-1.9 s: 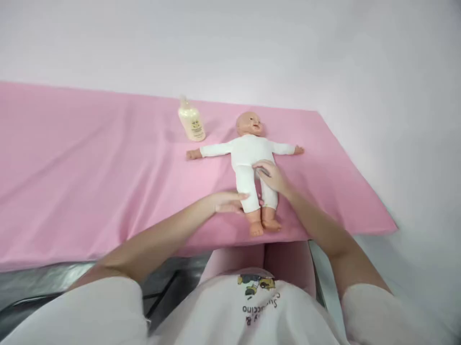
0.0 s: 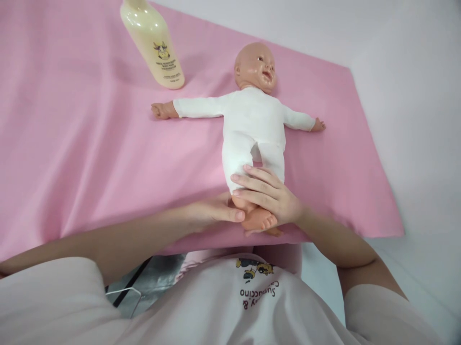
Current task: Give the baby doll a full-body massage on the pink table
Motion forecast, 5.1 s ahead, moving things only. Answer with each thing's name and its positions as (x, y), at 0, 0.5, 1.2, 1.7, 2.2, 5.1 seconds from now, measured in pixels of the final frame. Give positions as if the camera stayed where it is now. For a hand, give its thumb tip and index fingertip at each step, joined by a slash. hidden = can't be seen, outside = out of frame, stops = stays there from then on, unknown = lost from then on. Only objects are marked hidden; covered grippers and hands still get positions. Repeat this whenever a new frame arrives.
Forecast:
right hand: (242, 234)/(227, 200) (242, 240)/(234, 211) (260, 236)/(233, 215) (245, 228)/(228, 208) (251, 229)/(235, 212) (247, 231)/(263, 215)

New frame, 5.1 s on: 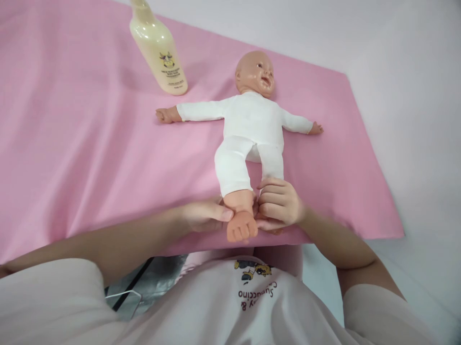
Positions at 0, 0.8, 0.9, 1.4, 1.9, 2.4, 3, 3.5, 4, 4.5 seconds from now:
left hand: (232, 218)/(248, 210) (233, 210)/(241, 205) (237, 202)/(241, 206) (238, 187)/(246, 198) (235, 172)/(244, 182) (234, 160)/(237, 157) (247, 201)/(251, 195) (240, 201)/(245, 180) (245, 204)/(252, 191) (251, 215)/(258, 212)
right hand: (246, 230)/(262, 216) (245, 232)/(260, 219) (245, 230)/(260, 219) (248, 216)/(260, 217) (264, 166)/(265, 149) (263, 173)/(278, 138) (269, 163)/(285, 138) (274, 208)/(261, 187) (249, 200)/(249, 198) (251, 218)/(259, 199)

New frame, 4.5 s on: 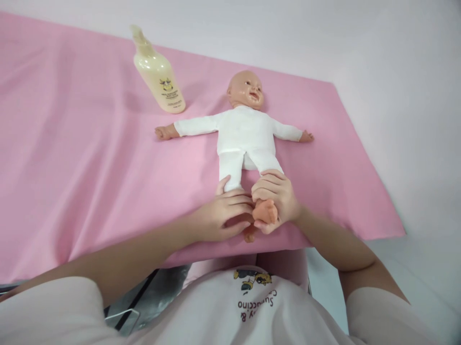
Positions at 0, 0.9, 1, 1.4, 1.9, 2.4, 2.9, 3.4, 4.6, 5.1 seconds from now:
left hand: (248, 221)/(255, 218) (245, 234)/(257, 229) (246, 237)/(261, 228) (245, 234)/(259, 220) (239, 205)/(248, 201) (239, 210)/(248, 207) (238, 216)/(259, 213) (238, 214)/(257, 217) (241, 210)/(246, 214) (237, 202)/(251, 197)
right hand: (248, 224)/(255, 206) (269, 234)/(245, 209) (269, 233)/(242, 210) (244, 222)/(239, 194) (250, 198)/(238, 195) (258, 197)/(255, 199) (252, 207)/(260, 196) (251, 212)/(255, 197) (248, 220)/(253, 217) (268, 235)/(258, 220)

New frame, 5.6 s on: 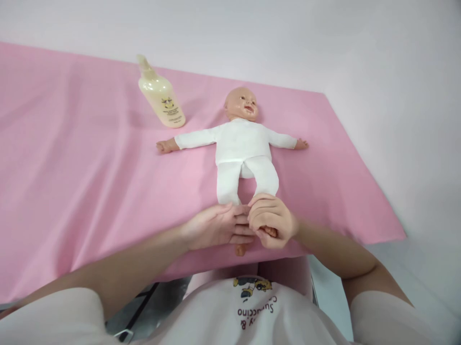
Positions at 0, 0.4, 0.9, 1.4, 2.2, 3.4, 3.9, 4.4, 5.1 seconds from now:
left hand: (233, 203)/(259, 215) (228, 197)/(254, 211) (228, 197)/(253, 215) (226, 200)/(232, 232) (228, 204)/(244, 227) (229, 204)/(256, 220) (230, 207)/(257, 222) (234, 210)/(253, 232) (234, 212)/(240, 246)
right hand: (256, 230)/(256, 236) (270, 215)/(248, 223) (262, 214)/(238, 207) (247, 213)/(234, 199) (245, 221)/(242, 212) (257, 230)/(256, 218) (264, 230)/(254, 223) (257, 233)/(248, 230) (255, 247)/(237, 235)

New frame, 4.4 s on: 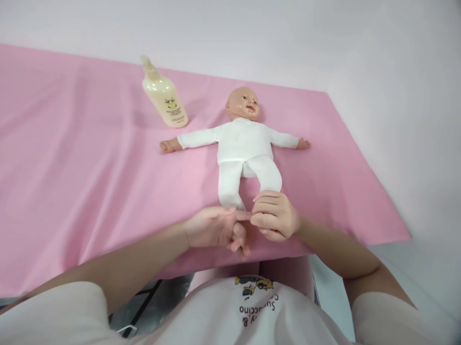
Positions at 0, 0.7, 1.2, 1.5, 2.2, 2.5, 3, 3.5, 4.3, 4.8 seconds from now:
left hand: (235, 208)/(254, 230) (236, 211)/(241, 244) (235, 208)/(250, 226) (235, 206)/(243, 223) (232, 205)/(245, 223) (231, 206)/(247, 223) (233, 209)/(252, 227) (234, 207)/(257, 228) (233, 208)/(253, 226) (234, 205)/(258, 223)
right hand: (258, 232)/(249, 228) (256, 245)/(238, 233) (243, 237)/(239, 204) (243, 221)/(239, 200) (245, 216)/(252, 207) (243, 236)/(252, 210) (255, 230)/(248, 210) (256, 228)/(244, 224) (248, 230)/(241, 231) (245, 232)/(233, 226)

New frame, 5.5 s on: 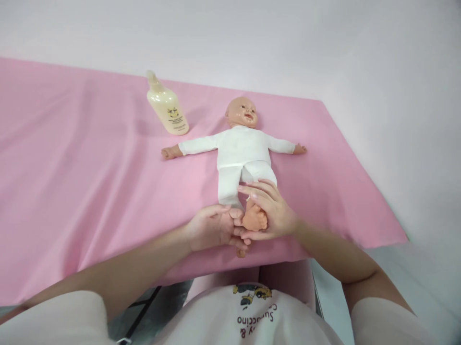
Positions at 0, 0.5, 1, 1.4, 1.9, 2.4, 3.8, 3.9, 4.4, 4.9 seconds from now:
left hand: (228, 207)/(239, 226) (226, 206)/(237, 226) (229, 211)/(242, 232) (231, 219)/(250, 243) (230, 221)/(245, 249) (228, 217)/(242, 244) (224, 201)/(242, 222) (224, 201)/(242, 222) (222, 196)/(246, 208) (221, 174)/(226, 168)
right hand: (241, 243)/(236, 203) (244, 228)/(234, 210) (241, 243)/(242, 220) (248, 244)/(249, 236) (253, 236)/(248, 243) (251, 229)/(244, 235) (251, 222)/(249, 219) (250, 220)/(248, 217) (254, 187)/(255, 186) (256, 181)/(249, 163)

